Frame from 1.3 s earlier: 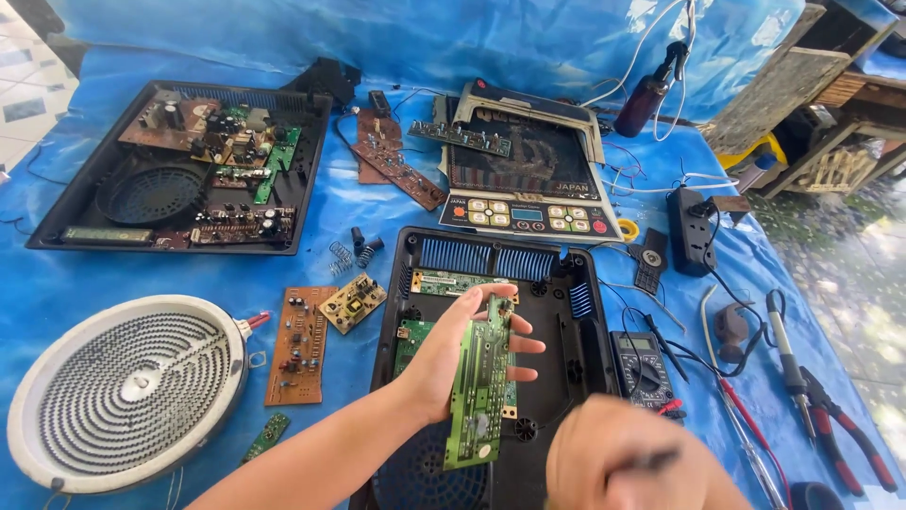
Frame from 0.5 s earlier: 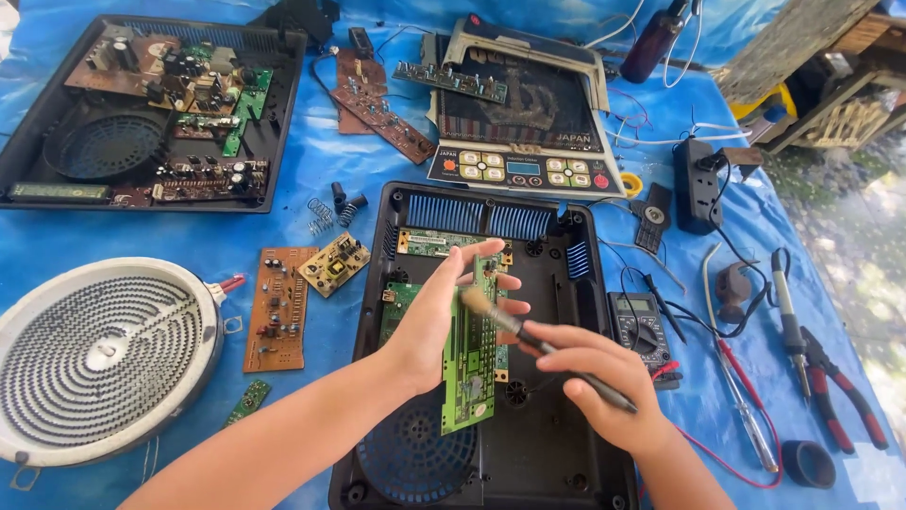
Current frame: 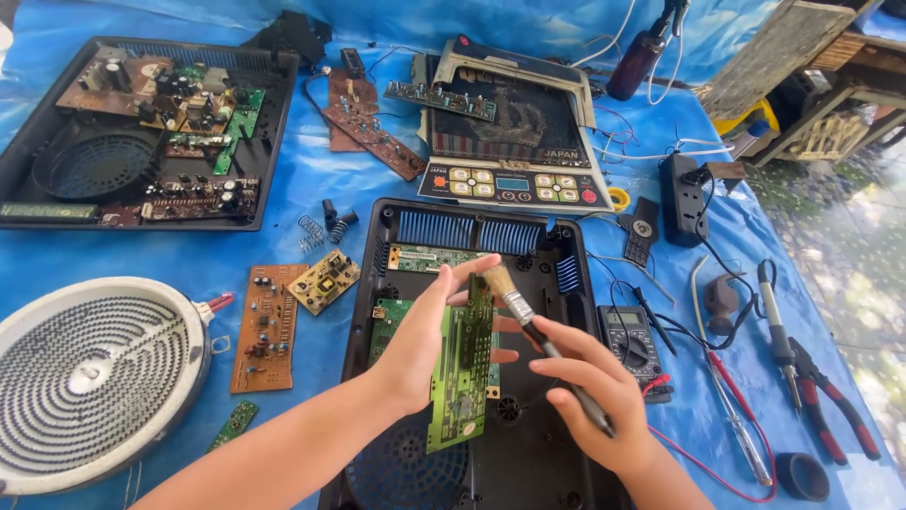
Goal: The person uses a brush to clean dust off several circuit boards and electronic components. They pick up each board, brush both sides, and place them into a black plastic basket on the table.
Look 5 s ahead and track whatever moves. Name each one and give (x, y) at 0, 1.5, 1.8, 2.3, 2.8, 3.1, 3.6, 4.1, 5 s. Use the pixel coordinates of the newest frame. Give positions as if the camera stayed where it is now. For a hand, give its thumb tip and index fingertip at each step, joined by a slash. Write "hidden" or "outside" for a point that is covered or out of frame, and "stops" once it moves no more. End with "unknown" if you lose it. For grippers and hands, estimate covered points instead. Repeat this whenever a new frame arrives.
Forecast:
paintbrush with dark handle: (545, 344) (552, 396) (550, 400) (550, 386) (548, 369) (548, 374) (552, 359) (549, 455) (558, 368)
left hand: (449, 266)/(502, 261) (438, 265)/(479, 253) (441, 276)/(480, 252) (447, 278)/(486, 259) (433, 265)/(474, 254) (423, 261)/(460, 248) (427, 262)/(472, 252) (428, 275)/(486, 269) (421, 275)/(464, 267)
right hand: (558, 392)/(531, 366) (603, 391)/(556, 415) (606, 388)/(551, 414) (589, 384)/(548, 409) (578, 383)/(539, 390) (586, 380)/(546, 396) (593, 401)/(549, 396) (588, 465)/(547, 485) (607, 411)/(550, 394)

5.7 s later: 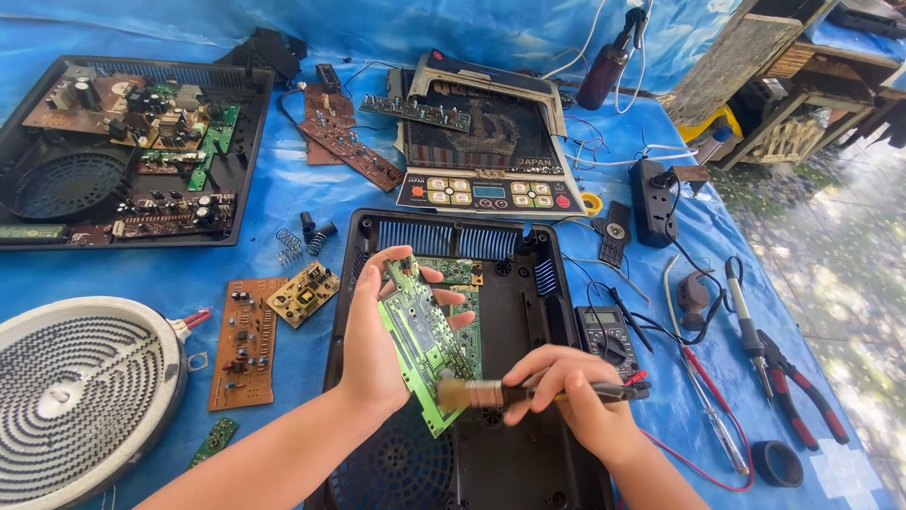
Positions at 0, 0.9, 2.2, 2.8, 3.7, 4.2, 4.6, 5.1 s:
paintbrush with dark handle: (535, 392) (503, 394) (518, 372) (574, 348) (550, 379) (548, 390) (542, 361) (544, 388)
long circuit board, green on one side and dark brown on the other: (425, 347) (435, 354) (439, 325) (474, 310) (480, 340) (475, 352) (474, 358) (470, 368)
left hand: (380, 269)/(411, 257) (413, 279)/(443, 272) (353, 267)/(392, 257) (445, 296)/(383, 225) (455, 308)/(456, 261) (446, 308)/(458, 275) (443, 305)/(455, 276) (444, 311)/(457, 286)
right hand: (566, 370)/(539, 411) (528, 461)/(479, 441) (486, 442)/(484, 395) (567, 354)/(557, 340) (579, 404)/(542, 400) (571, 399)/(537, 399) (553, 390)/(530, 387) (600, 387)/(534, 392)

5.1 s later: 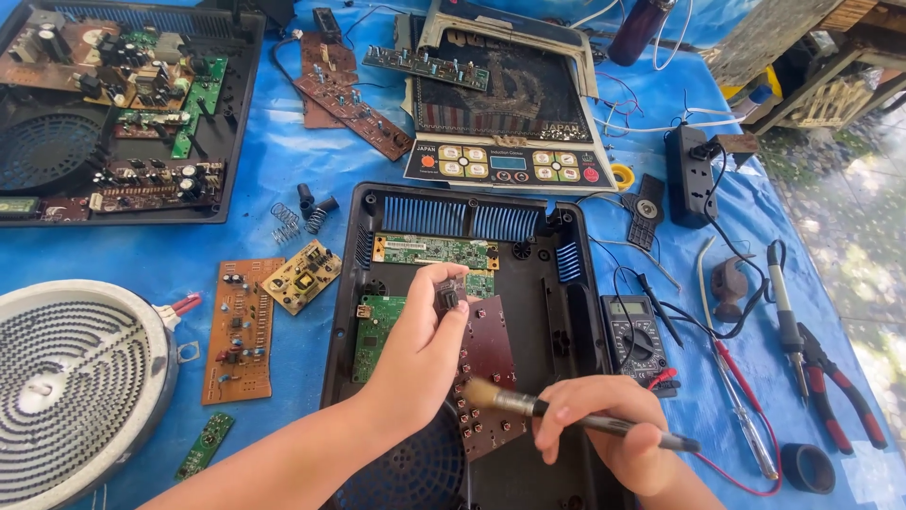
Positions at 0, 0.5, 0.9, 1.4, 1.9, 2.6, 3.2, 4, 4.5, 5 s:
paintbrush with dark handle: (573, 415) (567, 386) (561, 389) (550, 352) (541, 362) (541, 370) (541, 367) (556, 390) (627, 389) (555, 447)
long circuit board, green on one side and dark brown on the other: (484, 373) (486, 379) (489, 380) (467, 377) (468, 371) (469, 370) (468, 365) (460, 334) (468, 330) (426, 384)
left hand: (456, 308)/(471, 278) (467, 313)/(482, 284) (467, 314)/(480, 284) (444, 312)/(466, 282) (439, 305)/(460, 276) (440, 311)/(458, 275) (443, 304)/(467, 267) (414, 285)/(419, 240) (407, 273)/(419, 246) (444, 299)/(460, 306)
right hand: (644, 423)/(560, 417) (601, 404)/(552, 392) (551, 401)/(543, 392) (545, 365)/(536, 361) (542, 392)/(526, 371) (531, 385)/(520, 374) (547, 381)/(522, 371) (568, 405)/(541, 401) (687, 378)/(642, 368) (575, 470)/(547, 483)

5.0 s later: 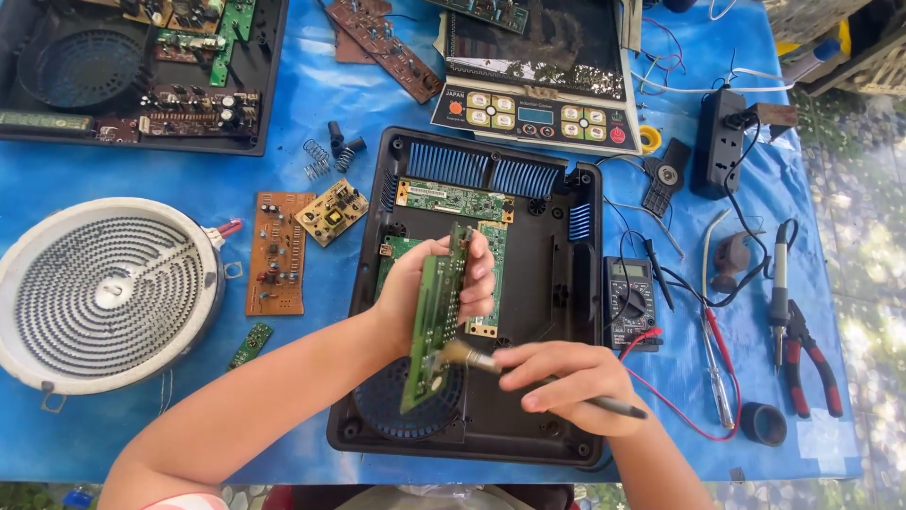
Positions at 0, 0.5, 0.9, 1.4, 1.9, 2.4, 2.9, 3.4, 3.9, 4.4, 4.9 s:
paintbrush with dark handle: (538, 380) (594, 318) (608, 252) (551, 238) (518, 289) (518, 289) (517, 288) (516, 288) (515, 286) (514, 283) (525, 278)
long circuit board, green on one side and dark brown on the other: (437, 320) (491, 301) (543, 279) (519, 264) (526, 261) stops
left hand: (458, 250)/(472, 257) (467, 246)/(474, 247) (491, 285)/(491, 240) (474, 324)/(484, 280) (477, 325)/(482, 285) (478, 325)/(482, 286) (476, 327)/(481, 287) (478, 327)/(483, 288) (477, 331)/(486, 286) (484, 329)/(484, 281) (446, 293)/(443, 244)
right hand: (552, 399)/(527, 406) (551, 323)/(559, 273) (563, 257)/(575, 220) (540, 252)/(541, 242) (503, 291)/(497, 267) (505, 295)/(504, 271) (505, 297)/(504, 272) (508, 296)/(505, 271) (506, 295)/(503, 264) (504, 291)/(508, 260) (514, 287)/(514, 254)

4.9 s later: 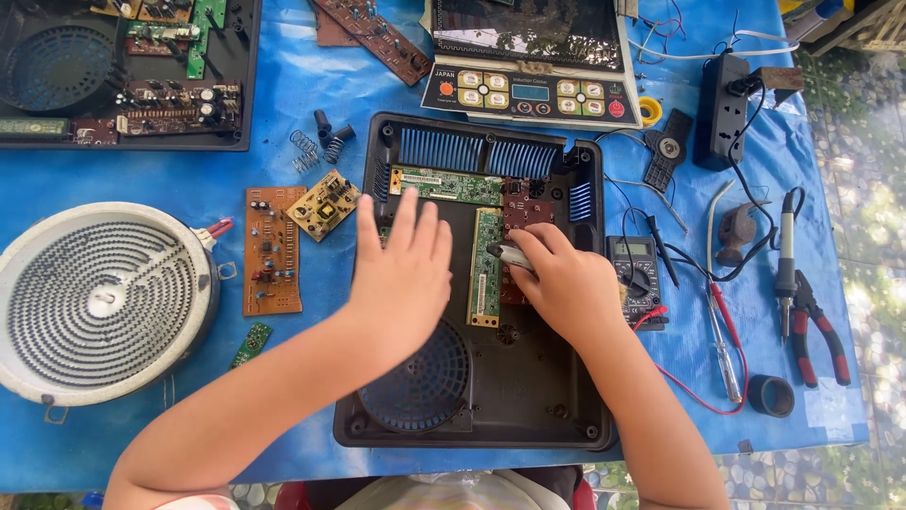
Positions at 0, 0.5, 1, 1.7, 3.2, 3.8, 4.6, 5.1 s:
paintbrush with dark handle: (527, 261) (523, 282) (519, 301) (516, 297) (541, 284) (794, 277) (597, 242) (598, 244)
small yellow circuit board: (324, 205) (324, 205) (324, 205) (324, 205) (274, 198) (244, 179) (177, 155) (422, 214)
left hand: (447, 281)/(441, 231) (413, 286)/(412, 237) (413, 275)/(404, 213) (291, 226)/(278, 214) (263, 219)/(262, 163) (243, 209)/(202, 149) (192, 198)/(146, 129) (411, 241)/(423, 189)
right hand: (516, 270)/(515, 237) (510, 284)/(491, 257) (506, 316)/(480, 297) (503, 307)/(478, 282) (518, 266)/(510, 252) (812, 239)/(799, 222) (575, 237)/(610, 201) (575, 235)/(606, 206)

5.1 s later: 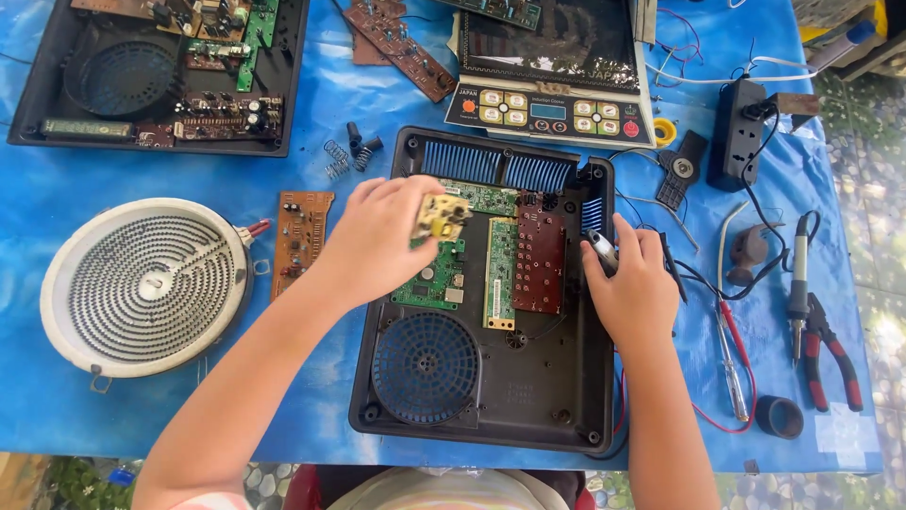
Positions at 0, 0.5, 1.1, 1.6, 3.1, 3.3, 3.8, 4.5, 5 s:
paintbrush with dark handle: (607, 255) (606, 255) (606, 254) (506, 340) (497, 316) (495, 320) (489, 321) (475, 357) (477, 355)
square green circuit board: (429, 273) (429, 273) (429, 273) (426, 279) (434, 288) (435, 290) (429, 311) (427, 323) (426, 325)
left hand: (431, 243)/(443, 195) (438, 231)/(442, 193) (429, 236)/(438, 222) (428, 233)/(438, 222) (429, 240)/(439, 222) (436, 239)/(439, 223) (439, 234)/(439, 222) (438, 235)/(439, 223) (427, 221)/(441, 226)
right hand: (585, 246)/(616, 219) (587, 246)/(614, 220) (585, 246)/(609, 220) (455, 348)/(437, 316) (463, 323)/(460, 300) (467, 331)/(459, 311) (476, 321)/(454, 310) (466, 357)/(440, 352) (461, 366)/(433, 355)

